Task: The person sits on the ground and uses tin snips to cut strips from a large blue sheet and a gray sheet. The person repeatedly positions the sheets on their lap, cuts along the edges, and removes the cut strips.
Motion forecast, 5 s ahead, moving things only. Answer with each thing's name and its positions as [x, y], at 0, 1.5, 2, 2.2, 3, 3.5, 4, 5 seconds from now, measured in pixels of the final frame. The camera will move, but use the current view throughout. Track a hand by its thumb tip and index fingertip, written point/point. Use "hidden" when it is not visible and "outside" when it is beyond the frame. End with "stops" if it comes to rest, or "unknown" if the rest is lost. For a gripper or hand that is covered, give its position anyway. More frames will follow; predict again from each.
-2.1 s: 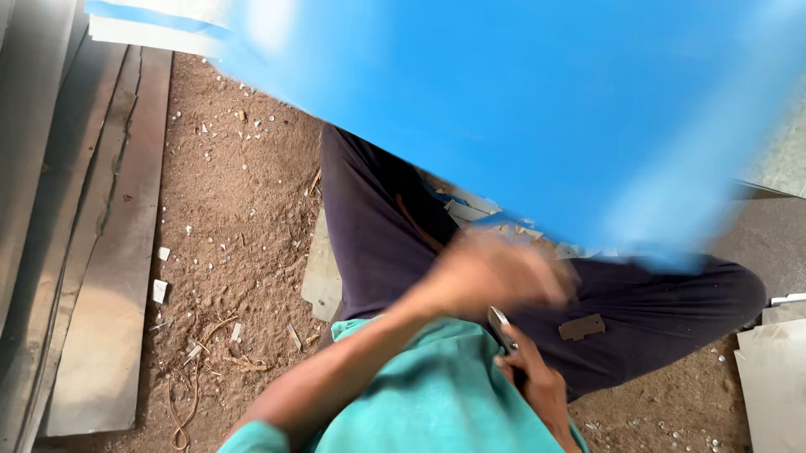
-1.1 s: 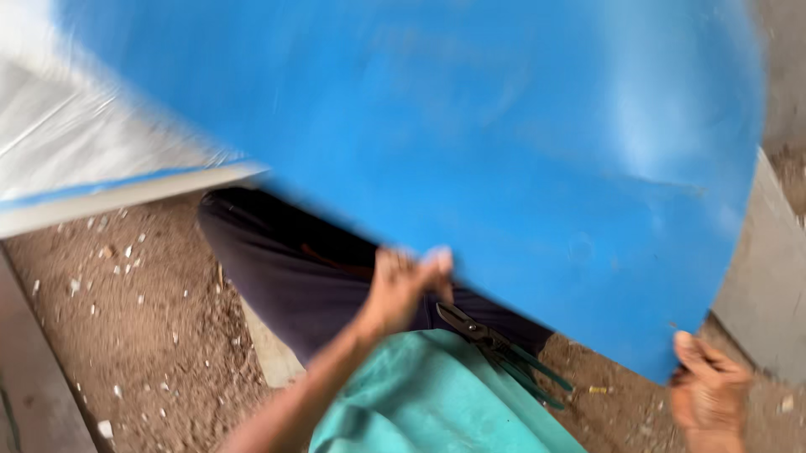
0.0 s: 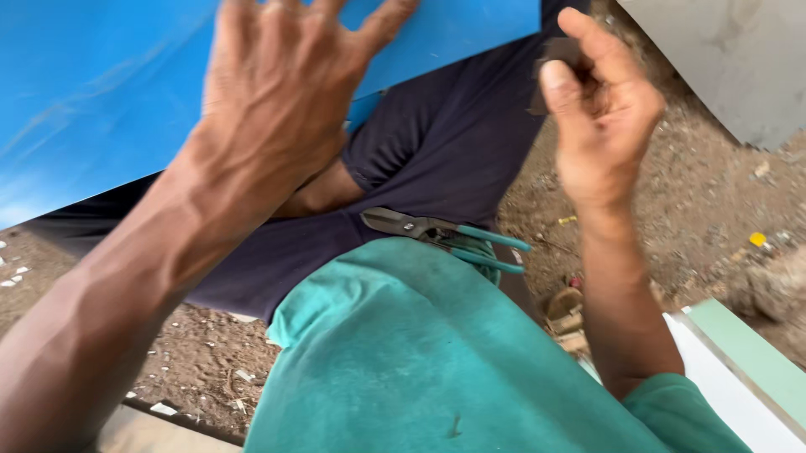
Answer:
large blue sheet: [164, 69] [208, 104] [221, 115] [344, 85] [134, 255] [165, 229] [141, 166] [173, 152]
teal-handled tin snips: [431, 232] [431, 232] [431, 232] [422, 223] [264, 220] [311, 195] [372, 178] [373, 174]
small notched metal gauge: [557, 69] [442, 123] [456, 127] [407, 134] stops
left hand: [328, 103]/outside [350, 163]/outside [394, 131]/[389, 84] [308, 70]/[342, 61] [206, 272]/[202, 274] [147, 256]/[160, 232] [248, 145]/[289, 139] [289, 158]/[302, 156]
right hand: [555, 66]/[569, 33] [453, 118]/[456, 108] [490, 239]/[503, 191] [481, 241]/[479, 219] [384, 235]/[368, 205] [437, 211]/[428, 199] [379, 272]/[364, 228] [362, 246]/[358, 231]

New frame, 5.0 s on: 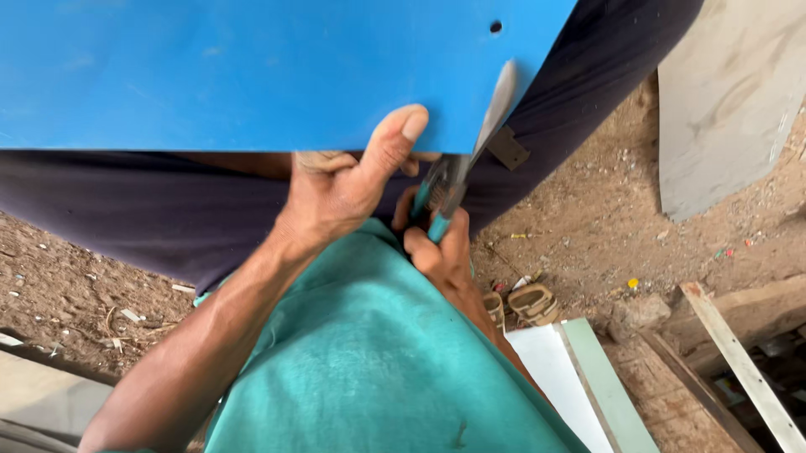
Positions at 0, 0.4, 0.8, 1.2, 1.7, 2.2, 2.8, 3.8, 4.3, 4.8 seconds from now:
large blue sheet: [264, 69] [261, 75] [203, 9] outside outside [128, 97] [80, 92] [223, 38] [63, 35] outside
teal-handled tin snips: [463, 166] [484, 136] [536, 112] [497, 108] [488, 130] [364, 167] [307, 125] [479, 166] [541, 153] [485, 87]
left hand: [412, 127]/[421, 128] [407, 140]/[410, 154] [402, 68]/[406, 51] [520, 32]/[531, 20] [520, 27]/[533, 20] [196, 143]/[157, 102] [190, 133]/[142, 86] [355, 14]/outside [197, 86]/[209, 67] outside
right hand: [414, 236]/[406, 218] [425, 214]/[416, 196] [479, 218]/[459, 167] [428, 208]/[412, 165] [426, 227]/[405, 199] [476, 230]/[421, 178] [421, 164]/[411, 149] [505, 222]/[524, 221] [523, 225]/[510, 224] [451, 190]/[439, 159]

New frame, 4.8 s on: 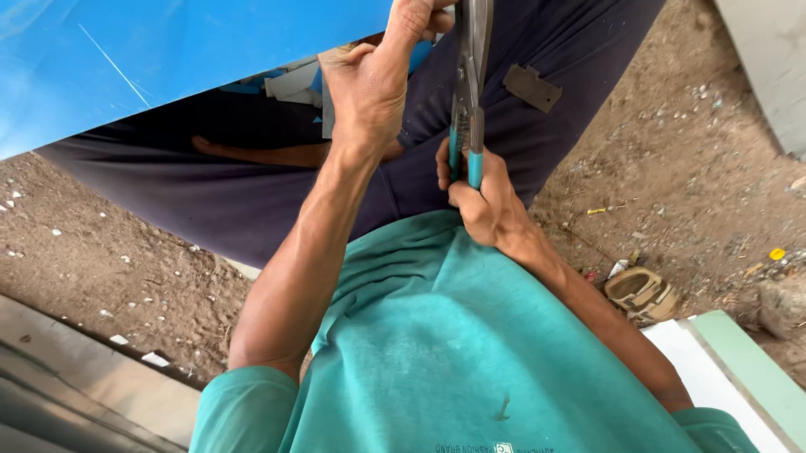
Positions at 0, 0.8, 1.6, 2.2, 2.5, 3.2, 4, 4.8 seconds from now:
large blue sheet: [151, 50] [103, 125] [57, 124] [126, 69] [135, 86] [180, 99] [78, 216] [61, 188]
teal-handled tin snips: [469, 94] [436, 135] [412, 90] [473, 64] [492, 111] [490, 158] [276, 117] [304, 108]
left hand: [423, 8]/[440, 2] [203, 83]/[232, 78] [283, 17]/outside outside/[369, 3] outside [50, 321]/[55, 302] [118, 186]/[142, 154] [231, 63]/[262, 36]
right hand: [458, 191]/[444, 165] [485, 208]/[455, 186] [422, 200]/[398, 167] [497, 140]/[506, 121] [496, 188]/[491, 183] [476, 209]/[462, 207] [347, 160]/[339, 147] [325, 217]/[317, 201]

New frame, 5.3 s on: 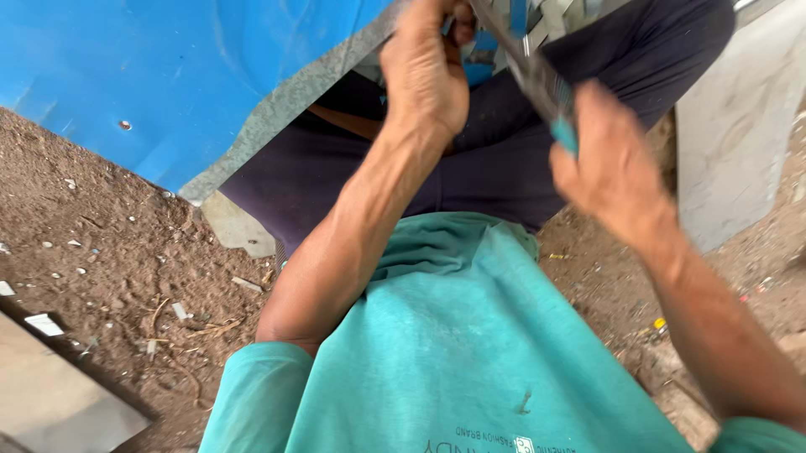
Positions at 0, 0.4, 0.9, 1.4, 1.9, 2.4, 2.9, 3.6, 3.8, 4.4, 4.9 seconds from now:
large blue sheet: [176, 69] [198, 8] outside outside outside outside outside outside outside outside outside
teal-handled tin snips: [531, 73] [534, 194] [534, 194] [534, 194] [534, 194] [534, 194] [534, 194] [493, 203] [550, 231] [621, 173] [609, 167]
small notched metal gauge: [621, 125] [621, 125] [672, 105] [668, 4] [684, 2] outside [634, 85] [576, 158] stops
left hand: outside/[449, 20] [304, 109]/[219, 81] [437, 99]/[426, 124] [541, 49]/[524, 91] [559, 32]/[549, 56] [553, 51]/[534, 90] [555, 48]/[553, 56] [561, 20]/[543, 28] [669, 70]/[647, 80] [716, 74]/[700, 84] [730, 76]/[721, 79]
right hand: [565, 137]/[581, 130] [577, 181]/[589, 166] [652, 120]/[661, 106] [680, 5]/[678, 1] [680, 109]/[664, 96] outside [649, 73]/[641, 62] [538, 246]/[544, 235] [563, 266]/[568, 238] [609, 234]/[582, 202] [572, 241]/[559, 217]

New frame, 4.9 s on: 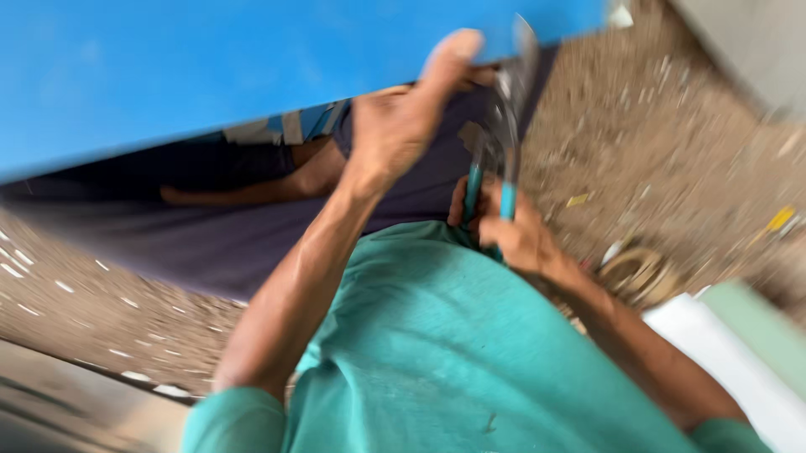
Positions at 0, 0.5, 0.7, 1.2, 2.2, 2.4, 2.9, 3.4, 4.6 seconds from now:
large blue sheet: [227, 63] [44, 225] outside outside outside outside outside outside outside
teal-handled tin snips: [504, 132] [297, 252] [187, 264] [152, 250] outside [85, 288] outside outside [368, 65]
left hand: [482, 42]/[493, 36] [78, 208]/[89, 207] [125, 228]/[133, 219] [110, 229]/[130, 227] [89, 261]/[86, 258] [39, 225]/outside outside outside outside
right hand: [490, 233]/[469, 211] [401, 256]/[405, 226] [346, 246]/[327, 214] [329, 220]/[324, 209] [268, 212]/[268, 201] [322, 214]/[319, 206] [286, 206]/[252, 183] [199, 186]/[198, 179] [390, 191]/[366, 159]

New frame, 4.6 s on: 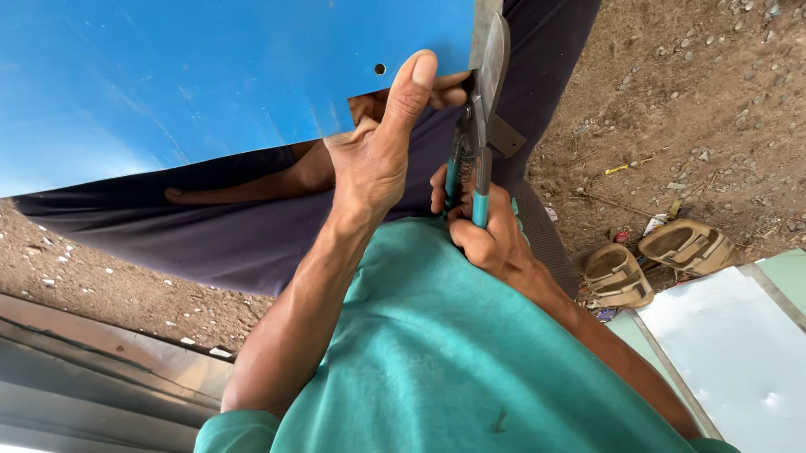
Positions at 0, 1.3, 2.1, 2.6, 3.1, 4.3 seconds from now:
large blue sheet: [214, 76] [160, 244] outside outside hidden hidden
teal-handled tin snips: [476, 126] [428, 124] [416, 167] stops
left hand: [432, 56]/[442, 47] [269, 173]/[267, 163] outside/[14, 171] [59, 352]/[101, 345] unknown
right hand: [463, 228]/[438, 195] [479, 171]/[473, 166] outside outside unknown

